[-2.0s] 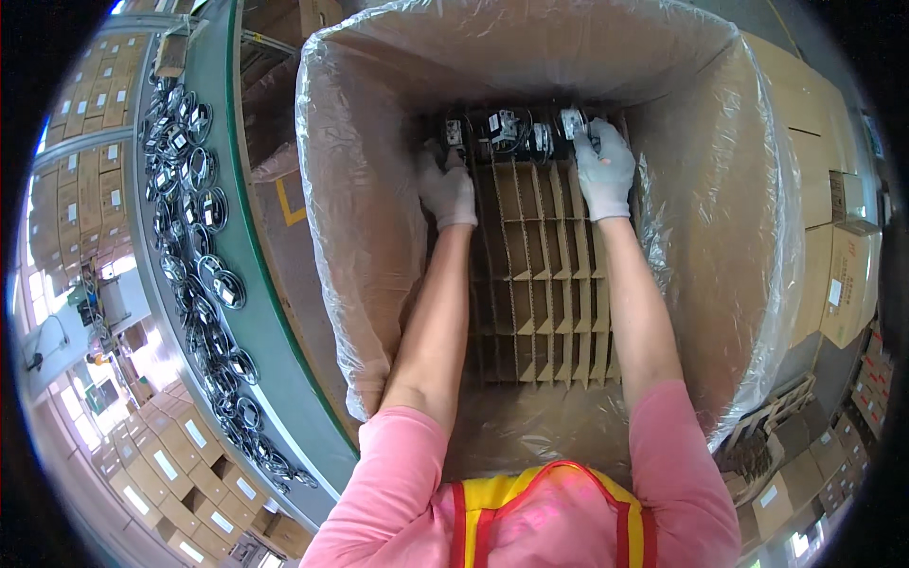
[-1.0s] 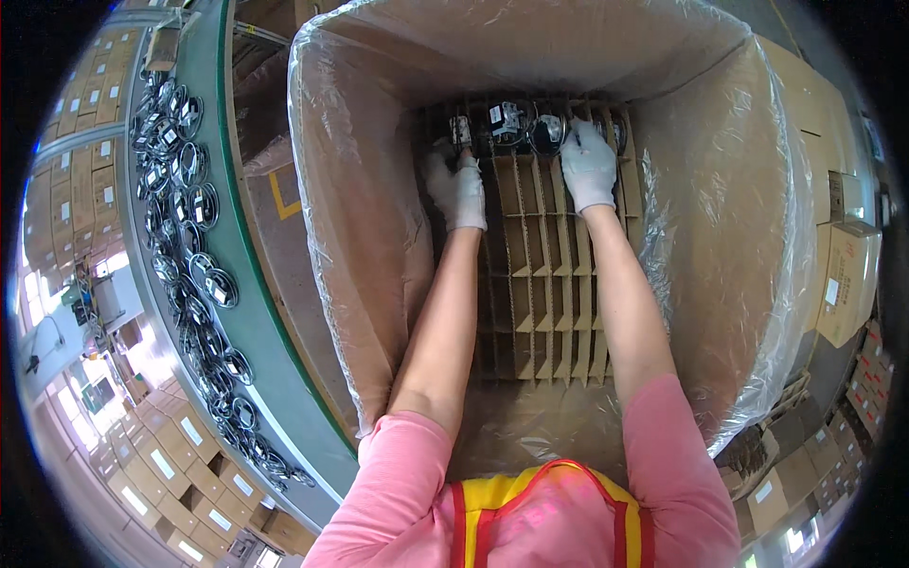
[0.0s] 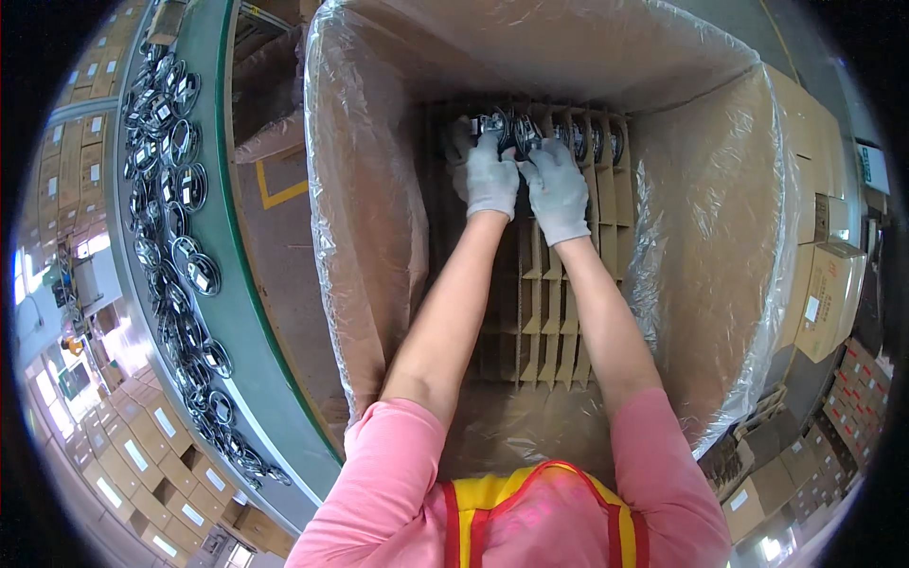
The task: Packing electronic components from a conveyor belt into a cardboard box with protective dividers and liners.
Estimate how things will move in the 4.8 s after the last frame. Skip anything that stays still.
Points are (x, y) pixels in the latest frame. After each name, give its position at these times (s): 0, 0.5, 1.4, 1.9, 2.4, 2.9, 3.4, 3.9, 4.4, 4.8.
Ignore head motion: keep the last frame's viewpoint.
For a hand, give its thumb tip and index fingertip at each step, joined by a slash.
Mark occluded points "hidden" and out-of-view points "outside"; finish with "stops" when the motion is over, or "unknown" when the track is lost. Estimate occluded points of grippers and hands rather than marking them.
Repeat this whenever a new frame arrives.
bunch of coiled thermostats: (486, 129) (476, 131) (462, 133) (468, 133) (479, 137) (459, 113) (447, 119) (488, 133) (462, 144) (480, 132)
bunch of coiled thermostats: (547, 136) (553, 134) (548, 134) (564, 137) (577, 143) stops
clear plastic box liner: (547, 239) (547, 239) (547, 239) (547, 239) (547, 239) (547, 239) (547, 239) (547, 239) (547, 239) (579, 249)
left hand: (508, 146)/(499, 140) (473, 138)/(463, 132) (470, 143)/(467, 136) (480, 159)/(471, 146) (472, 154)/(448, 125) (444, 122)/(437, 118) (443, 132)/(430, 124) (473, 157)/(459, 142) (464, 151)/(450, 134) (403, 56)/(382, 10)
right hand: (528, 160)/(537, 151) (537, 145)/(547, 147) (511, 138)/(530, 136) (517, 136)/(528, 131) (507, 132)/(508, 117) (503, 134)/(500, 121) (494, 147)/(499, 122) (507, 125)/(519, 112) (475, 151)/(464, 126) (485, 233)/(483, 204)

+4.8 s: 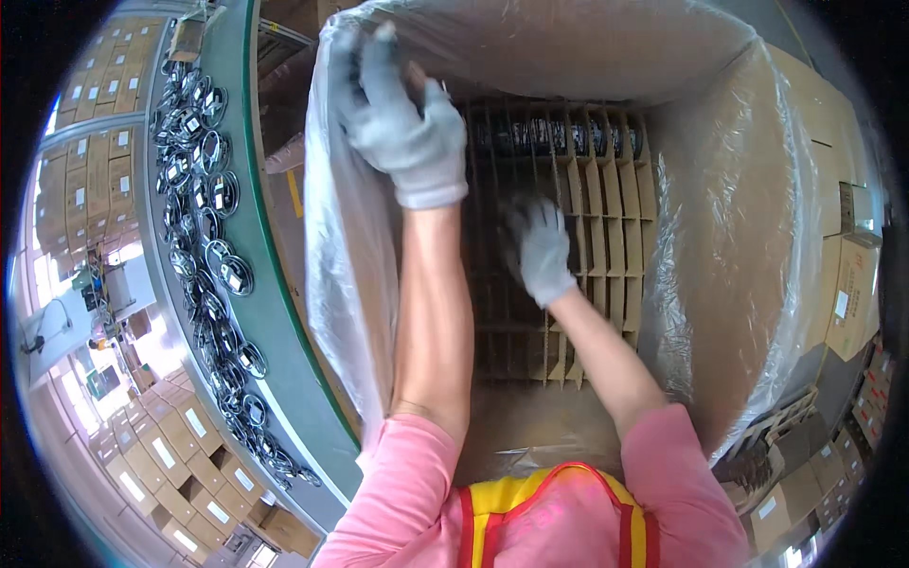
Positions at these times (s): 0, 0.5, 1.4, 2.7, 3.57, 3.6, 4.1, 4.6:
clear plastic box liner: (562, 234) (516, 327) (293, 368) stops
coiled thermostat: hidden hidden hidden hidden (267, 452) (267, 454) (288, 477) (288, 477)
left hand: (414, 72)/(388, 31) (330, 138)/(314, 93) (453, 502)/(454, 478) (325, 482)/(308, 487) (312, 490)/(306, 487) (310, 491)/(308, 487) (323, 483)/(315, 481) (331, 487)/(326, 489)
right hand: (509, 236)/(506, 208) (499, 355)/(492, 324) (563, 264)/(556, 231) (319, 479)/(306, 476) (269, 414)/(263, 402) (275, 420)/(266, 407) (251, 403)/(243, 387) (304, 450)/(294, 449)

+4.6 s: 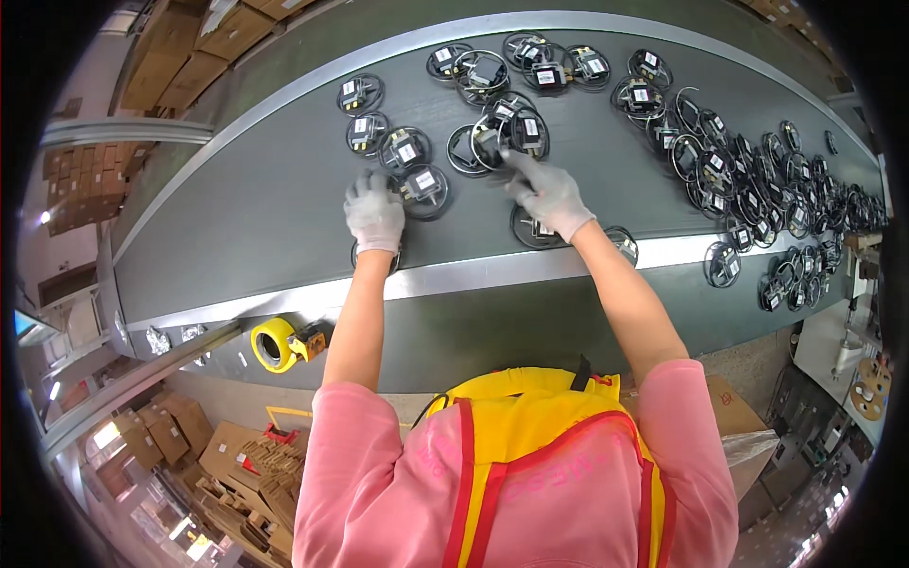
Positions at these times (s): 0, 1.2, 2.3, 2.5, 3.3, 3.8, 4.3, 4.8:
coiled thermostat: (423, 190) (401, 193) (401, 193) (401, 193) (401, 193) (401, 193) (401, 193) hidden
coiled thermostat: (473, 149) (492, 201) (464, 230) (470, 223) (493, 229) (452, 221) (474, 209) hidden
coiled thermostat: (523, 135) (465, 178) (465, 178) (465, 178) (466, 172) (448, 163) stops
coiled thermostat: hidden (480, 77) (483, 129) (477, 131) (468, 180) stops
left hand: (392, 194)/(381, 179) (485, 187)/(469, 182) (443, 221)/(438, 222) (431, 238)/(428, 236) (480, 226)/(468, 219) (381, 234)/(377, 210) (353, 233)/(333, 227) (349, 244)/(342, 236)
right hand: (515, 189)/(509, 160) (586, 158)/(579, 146) (511, 102)/(507, 85) (468, 113)/(461, 93) (464, 177)/(476, 164) (485, 194)/(484, 180) (475, 243)/(470, 227) (412, 211)/(404, 198)

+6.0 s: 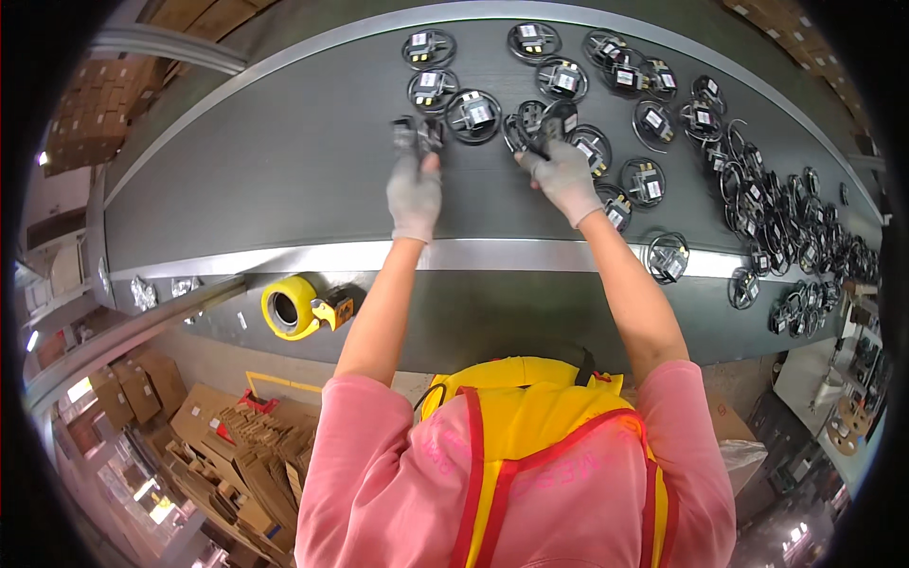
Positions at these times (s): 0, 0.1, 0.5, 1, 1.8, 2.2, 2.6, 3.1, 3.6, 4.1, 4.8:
bunch of coiled thermostats: (416, 136) (414, 112) (464, 107) (469, 145) (406, 74) (436, 34) (405, 56) (412, 182) (579, 328) (678, 515) (681, 437)
bunch of coiled thermostats: (540, 126) (560, 124) (625, 131) (592, 153) (585, 24) (563, 22) (524, 26) (512, 77) (759, 392) (698, 510) (664, 480)
coiled thermostat: (588, 149) (588, 149) (588, 149) (563, 151) hidden hidden hidden hidden hidden hidden hidden
left hand: (434, 162)/(424, 156) (446, 138)/(437, 134) (485, 134)/(473, 122) (468, 178)/(461, 171) (428, 74)/(422, 76) (455, 57)/(446, 60) (430, 80)/(424, 65) (428, 201)/(423, 193) (563, 356)/(570, 340) (655, 529)/(673, 514) (676, 446)/(681, 438)
right hand: (521, 159)/(531, 157) (562, 132)/(558, 139) (615, 143)/(613, 147) (575, 190)/(577, 171) (566, 46)/(583, 49) (553, 65)/(559, 47) (524, 68)/(527, 59) (504, 87)/(506, 87) (742, 395)/(753, 384) (701, 503)/(700, 503) (666, 471)/(664, 472)

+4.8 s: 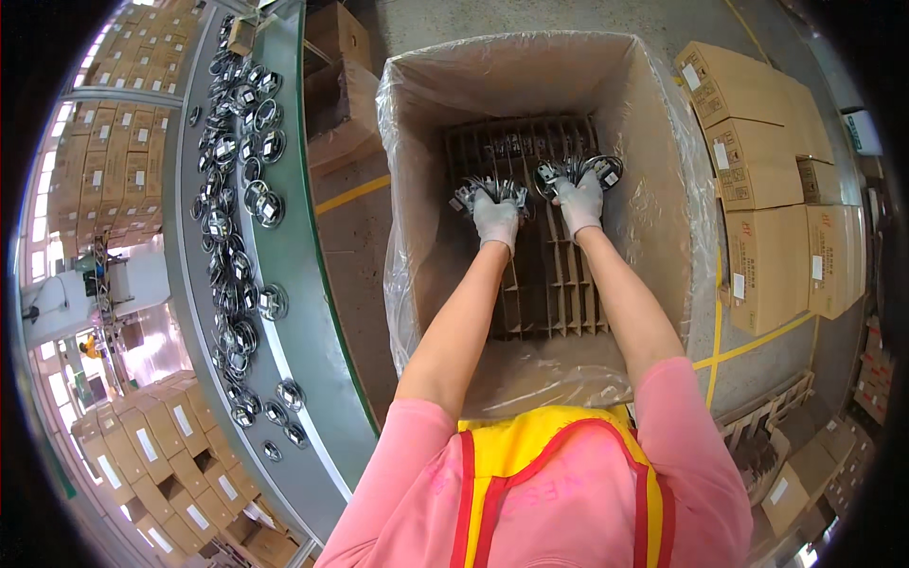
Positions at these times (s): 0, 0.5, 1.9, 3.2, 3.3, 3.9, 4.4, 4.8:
bunch of coiled thermostats: (491, 196) (496, 182) (496, 180) (501, 183) (505, 182) (497, 185) stops
bunch of coiled thermostats: (578, 175) (554, 167) (559, 163) (553, 162) (557, 161) (555, 153) stops
left hand: (508, 197)/(498, 188) (492, 197)/(492, 192) (483, 200)/(464, 180) (501, 191)/(490, 183) (500, 190)/(489, 183) (488, 205)/(468, 193) (493, 196)/(482, 189) (494, 203)/(488, 193)
right hand: (561, 182)/(569, 178) (558, 180)/(562, 178) (592, 177)/(596, 156) (578, 185)/(576, 165) (578, 188)/(576, 166) (515, 187)/(525, 182) (512, 185)/(524, 170) (510, 198)/(520, 191)

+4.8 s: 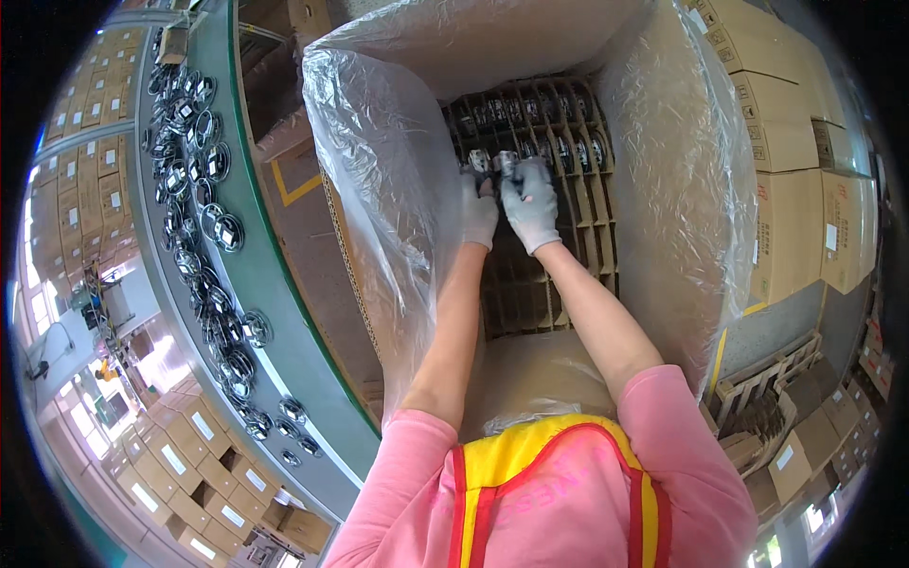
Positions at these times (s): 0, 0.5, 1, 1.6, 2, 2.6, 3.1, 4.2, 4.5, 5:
clear plastic box liner: (531, 206) (531, 206) (501, 221) (385, 404) (380, 413) (232, 447) stops
coiled thermostat: hidden hidden hidden hidden hidden (276, 378) (267, 403) (300, 418) (306, 425) (301, 437)
coiled thermostat: hidden hidden hidden hidden hidden hidden (255, 393) (269, 418) stops
left hand: (486, 185)/(479, 172) (483, 186)/(478, 167) (311, 95)/(282, 81) (420, 362)/(407, 322) (347, 410)/(340, 403) (271, 379)/(270, 376) (269, 413)/(270, 412) (297, 427)/(293, 432) (299, 432)/(303, 430) (273, 440)/(268, 443)
right hand: (505, 180)/(516, 170) (500, 186)/(503, 163) (494, 246)/(486, 213) (439, 456)/(423, 451) (466, 413)/(462, 401) (255, 363)/(248, 350) (252, 391)/(254, 377) (267, 434)/(258, 437) (267, 425)/(260, 424) (240, 407)/(226, 405)

